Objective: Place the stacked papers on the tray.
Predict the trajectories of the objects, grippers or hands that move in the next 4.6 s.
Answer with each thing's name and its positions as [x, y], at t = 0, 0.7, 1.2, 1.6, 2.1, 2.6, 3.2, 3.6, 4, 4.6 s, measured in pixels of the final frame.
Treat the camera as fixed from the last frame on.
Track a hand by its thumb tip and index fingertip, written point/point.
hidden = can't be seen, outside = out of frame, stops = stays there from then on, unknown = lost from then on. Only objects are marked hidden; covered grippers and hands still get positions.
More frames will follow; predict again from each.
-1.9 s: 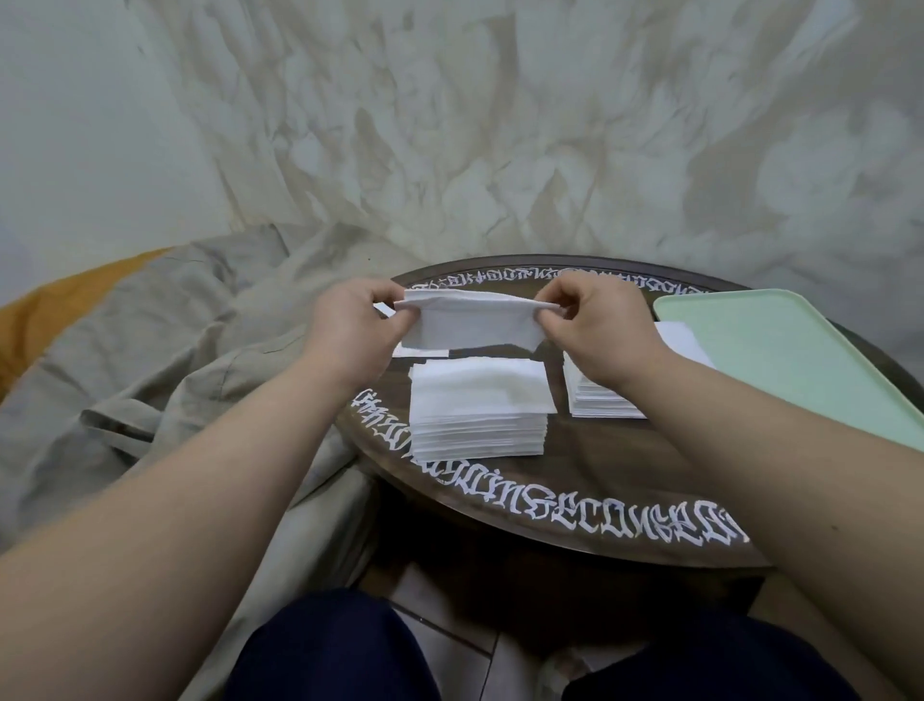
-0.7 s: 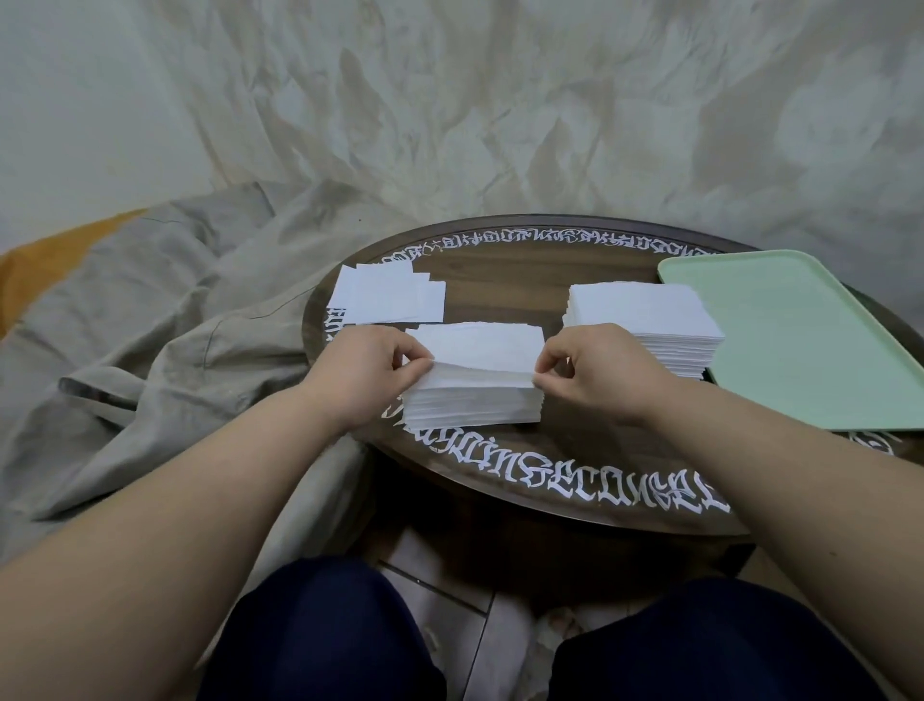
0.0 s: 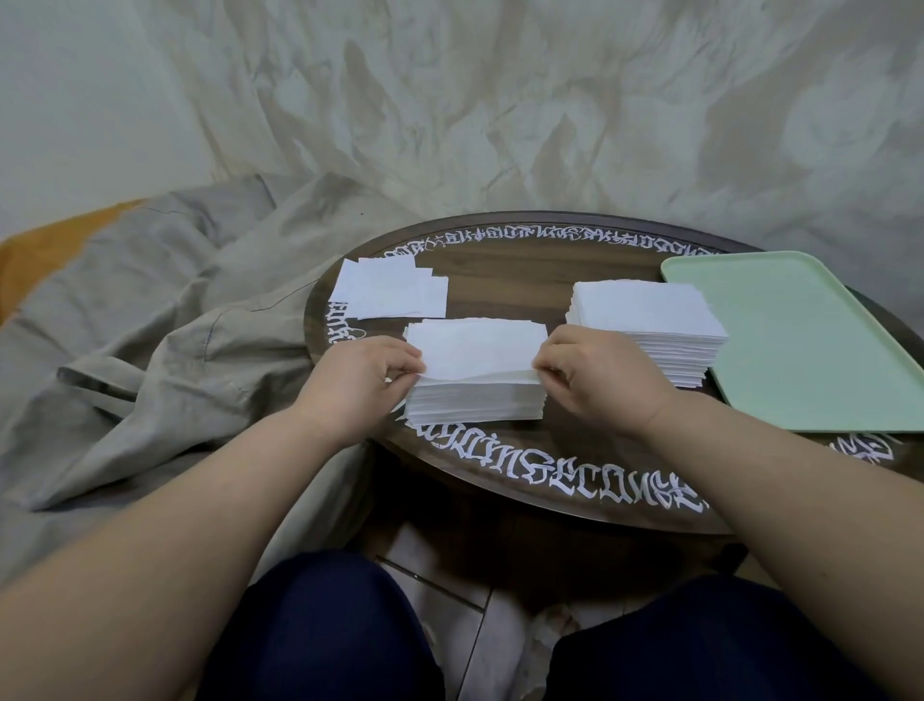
white paper napkin: [476, 350] [477, 353] [481, 344] [484, 337] [480, 345] [483, 336] [483, 336] [486, 332] [477, 337] [473, 344]
left hand: [413, 375]/[422, 371] [427, 398]/[424, 377] [421, 325]/[422, 325] [420, 352]/[424, 352] [421, 370]/[427, 370] [439, 358]/[434, 352] [446, 361]/[436, 347] [433, 345]/[428, 345] [412, 354]/[412, 352] [428, 382]/[413, 361]
right hand: [540, 368]/[542, 378] [529, 384]/[534, 375] [543, 312]/[539, 317] [547, 353]/[548, 362] [535, 369]/[538, 370] [547, 339]/[544, 346] [547, 336]/[543, 339] [549, 326]/[546, 329] [535, 353]/[536, 362] [524, 366]/[535, 348]

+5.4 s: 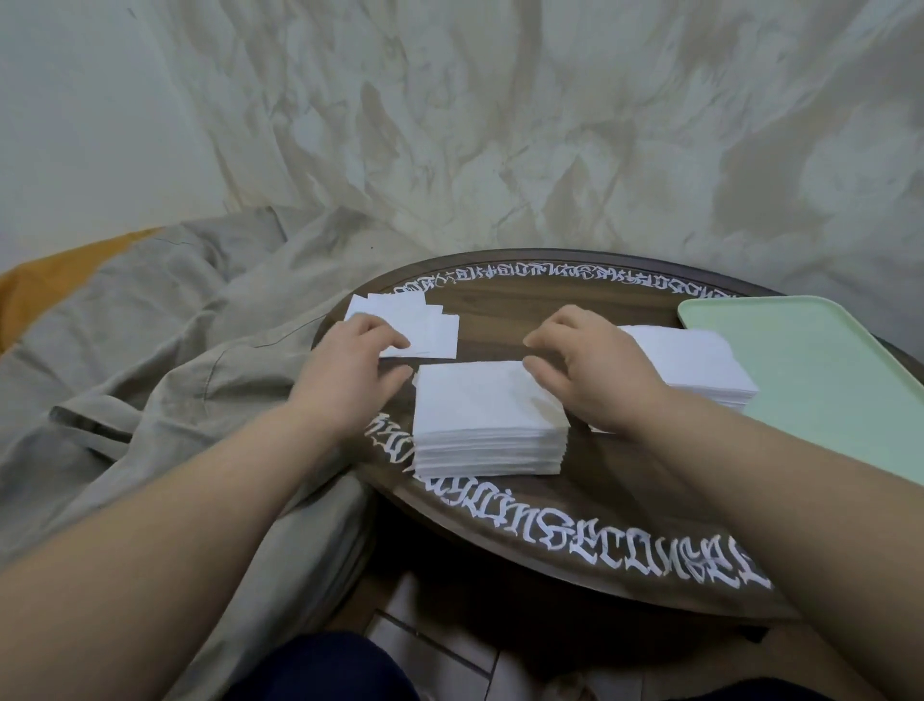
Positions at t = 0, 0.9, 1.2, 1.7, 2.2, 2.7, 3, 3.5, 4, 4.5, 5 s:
small bunch of loose white napkins: [409, 325] [406, 316] [421, 251] [474, 309] [525, 416] [486, 350] [455, 348] [316, 326] [460, 396] [462, 386] [439, 375]
white paper napkin: hidden hidden hidden hidden hidden hidden hidden [498, 399] [515, 408] [538, 421] [538, 421]
white paper napkin: hidden hidden hidden hidden hidden hidden hidden hidden hidden [576, 299] [523, 333]
left hand: [405, 367]/[404, 347] [401, 333]/[383, 300] [382, 285]/[361, 265] [449, 324]/[463, 303] [472, 378]/[490, 379] [435, 344]/[457, 328] [424, 345]/[445, 329] [298, 319]/[306, 302] [437, 369]/[463, 341] [413, 352]/[424, 361] [379, 345]/[407, 323]
right hand: [525, 354]/[523, 339] [423, 331]/[435, 324] [454, 278]/[455, 274] [523, 323]/[521, 315] [568, 400]/[562, 414] [539, 356]/[543, 380] [514, 382]/[521, 416] [576, 368]/[552, 376] [509, 352]/[493, 357] [605, 315]/[591, 332] [555, 349]/[553, 357]

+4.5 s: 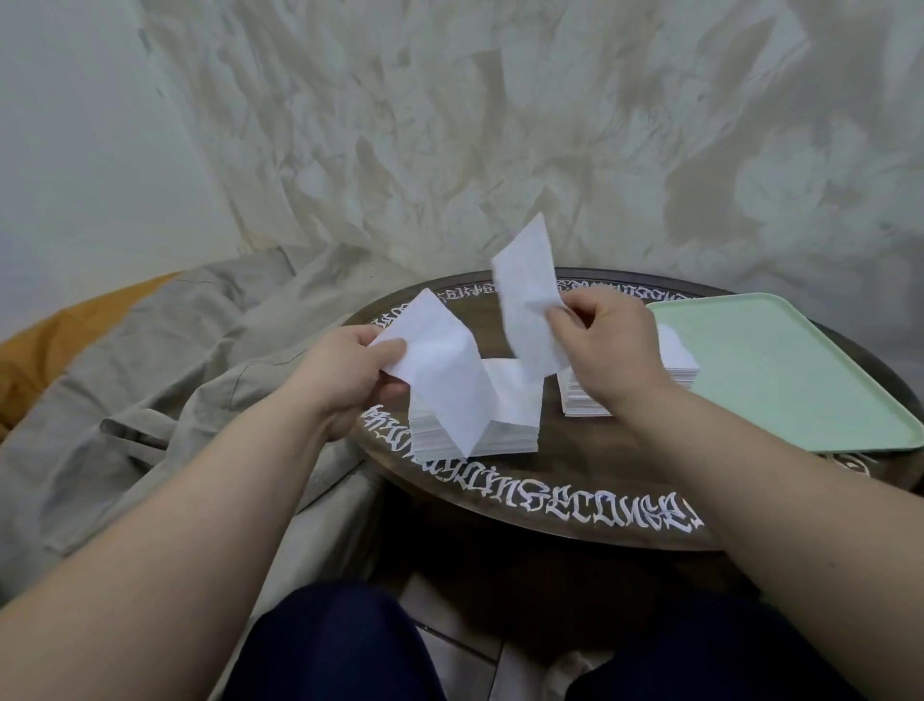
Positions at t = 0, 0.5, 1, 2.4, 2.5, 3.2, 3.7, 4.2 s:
small bunch of loose white napkins: [440, 366] [423, 359] [434, 358] [479, 328] [482, 331] [479, 385] [479, 389] [472, 390]
white paper napkin: [530, 296] [485, 321] [517, 254] hidden hidden hidden hidden hidden
left hand: [403, 347]/[412, 352] [376, 343]/[398, 324] [401, 344]/[423, 327] [427, 321]/[434, 316] [427, 337]/[425, 336] [423, 381]/[423, 375] stops
right hand: [553, 307]/[544, 322] [511, 333]/[508, 337] [547, 309]/[514, 296] [518, 361]/[523, 314] [531, 352]/[548, 310] [526, 387]/[530, 357] [526, 395]/[527, 366] [494, 434]/[512, 398]

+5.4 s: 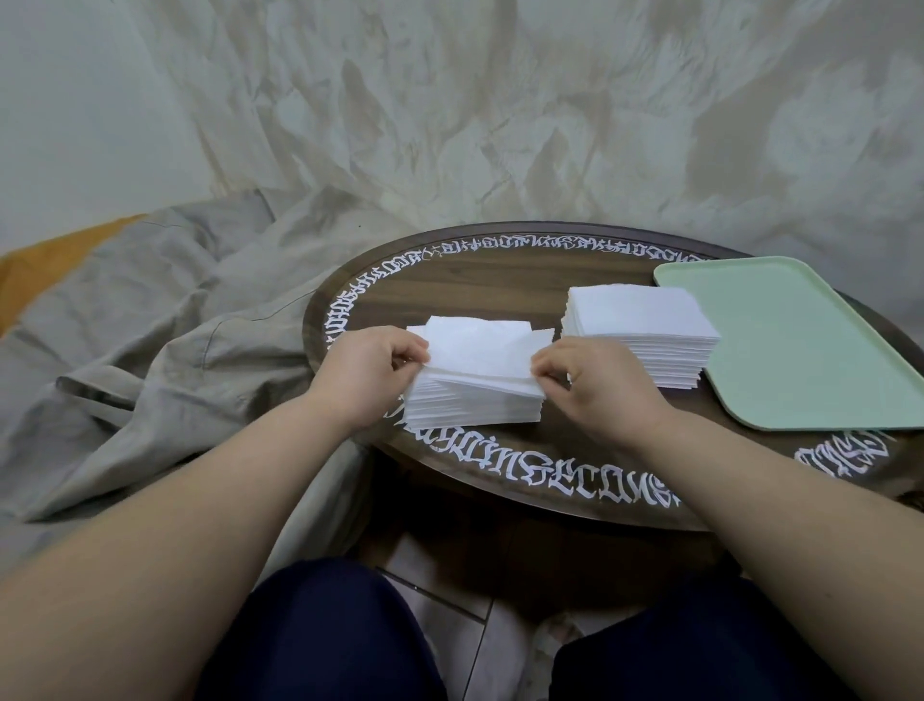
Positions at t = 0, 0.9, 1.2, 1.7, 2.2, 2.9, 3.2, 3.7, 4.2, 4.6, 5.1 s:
stack of white paper napkins: [472, 397] [472, 397] [472, 397] [472, 397] [472, 397] [472, 397] [476, 363] [477, 362] [478, 361] [480, 358] [443, 271]
small bunch of loose white napkins: [479, 357] [475, 357] [476, 345] [474, 292] [473, 344] [471, 347] hidden hidden hidden hidden hidden
left hand: [414, 366]/[427, 361] [417, 371]/[426, 371] [438, 372]/[433, 359] [409, 306]/[407, 306] [415, 385]/[413, 378] [430, 358]/[432, 360] [437, 370]/[410, 370] [444, 348]/[426, 388] [451, 336]/[437, 374] [456, 347]/[452, 367] [395, 274]/[414, 283]
right hand: [539, 375]/[534, 382] [538, 410]/[537, 387] [539, 360]/[541, 367] [539, 277]/[534, 278] [534, 356]/[529, 358] [517, 352]/[519, 362] [512, 358]/[519, 344] [515, 366]/[520, 343] [519, 366]/[523, 344] [522, 367]/[523, 343] [545, 285]/[502, 325]

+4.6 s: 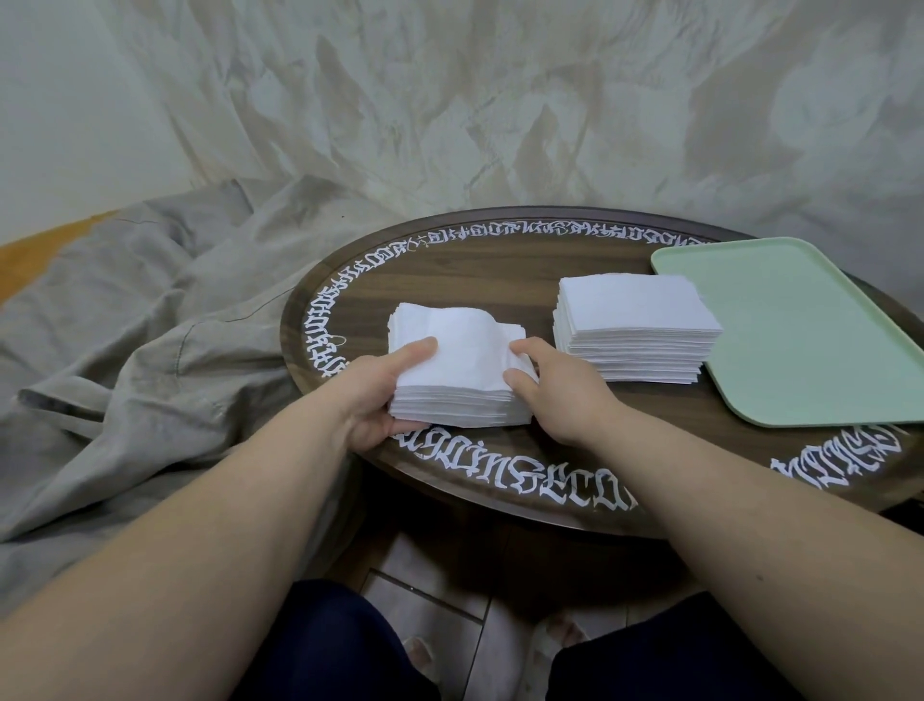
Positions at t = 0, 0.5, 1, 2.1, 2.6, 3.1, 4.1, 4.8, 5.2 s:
stack of white paper napkins: [458, 364] [405, 271] [505, 264] [810, 254] [822, 252] stops
stack of white paper napkins: [637, 327] [637, 327] [637, 327] [637, 327] [641, 326] [604, 333] [585, 304] [805, 320] [779, 345]
light green tray: [793, 332] [793, 332] [793, 332] [793, 332] [793, 332] [793, 332] [793, 332] [793, 332] [763, 353]
left hand: [439, 346]/[437, 367] [363, 272]/[388, 280] [445, 272]/[453, 279] [733, 240]/[717, 236] [584, 287]/[547, 289] [575, 310]/[553, 338] [571, 292]/[564, 299] [760, 294]/[741, 329] [680, 356]/[668, 361]
right hand: [510, 366]/[512, 338] [531, 278]/[488, 321] [547, 267]/[541, 287] [840, 239]/[833, 262] [701, 290]/[722, 333] [652, 328]/[676, 350] [642, 299]/[634, 333] [860, 300]/[859, 322] [826, 336]/[826, 354]

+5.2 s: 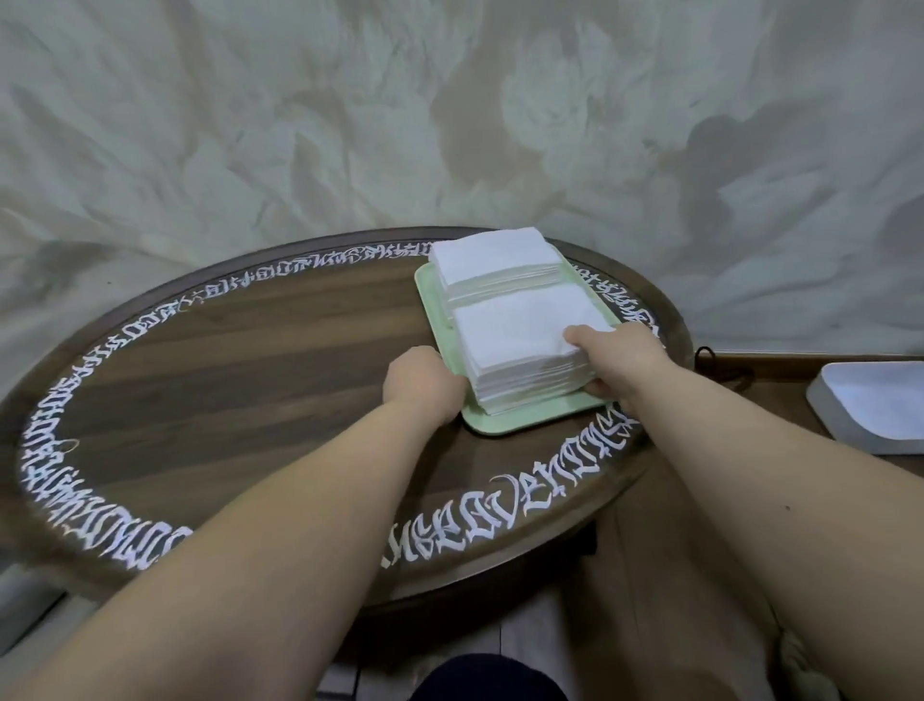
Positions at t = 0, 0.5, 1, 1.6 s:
stack of white paper napkins: [495, 262] [248, 287] [214, 293] [214, 293]
stack of white paper napkins: [531, 344] [281, 375] [262, 373] [245, 375]
light green tray: [523, 354] [288, 364] [259, 369] [256, 370]
left hand: [453, 374]/[447, 380] [201, 406]/[202, 388] [238, 406]/[196, 340] [220, 465]/[151, 361]
right hand: [562, 329]/[576, 342] [307, 355]/[357, 358] [300, 341]/[344, 334] [300, 438]/[335, 343]

